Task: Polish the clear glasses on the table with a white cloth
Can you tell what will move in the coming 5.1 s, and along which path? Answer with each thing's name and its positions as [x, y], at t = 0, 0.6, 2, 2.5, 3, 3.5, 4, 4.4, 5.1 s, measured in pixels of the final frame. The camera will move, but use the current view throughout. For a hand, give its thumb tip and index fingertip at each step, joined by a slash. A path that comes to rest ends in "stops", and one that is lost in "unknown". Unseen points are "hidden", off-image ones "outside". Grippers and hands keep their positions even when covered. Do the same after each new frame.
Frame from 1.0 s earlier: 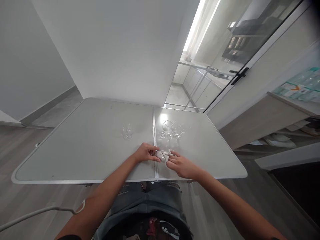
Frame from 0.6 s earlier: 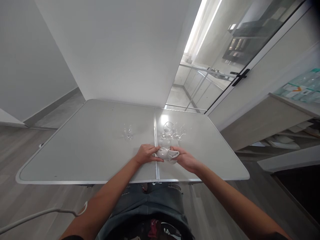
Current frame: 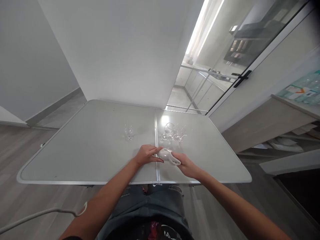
clear drinking glass: [163, 154] [163, 151] [164, 153] [163, 152] [163, 147] [163, 148] [164, 151] [163, 149] [162, 144]
white cloth: [170, 157] [167, 150] [170, 154] [169, 153] [168, 143] [170, 149] [169, 148] [167, 151] [181, 145]
left hand: [163, 162]/[163, 148] [163, 159]/[162, 146] [163, 160]/[163, 146] [162, 159]/[161, 145] [162, 157]/[160, 144] [162, 157]/[160, 144] [162, 159]/[161, 146] [162, 157]/[160, 146] [160, 151]/[157, 142]
right hand: [173, 161]/[171, 162] [176, 159]/[175, 164] [174, 158]/[175, 160] [173, 158]/[171, 159] [176, 155]/[173, 161] [176, 147]/[173, 144] [177, 157]/[176, 163] [173, 156]/[172, 160] [188, 146]/[184, 141]

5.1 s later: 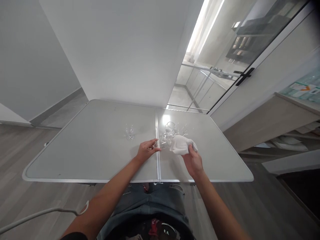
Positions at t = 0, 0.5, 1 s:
white cloth: [182, 145] [170, 142] [166, 139]
left hand: [161, 150]/[158, 141] [160, 147]/[159, 143] [162, 152]/[161, 157]
right hand: [189, 145]/[185, 140] [172, 150]/[164, 145] [176, 136]/[166, 136]

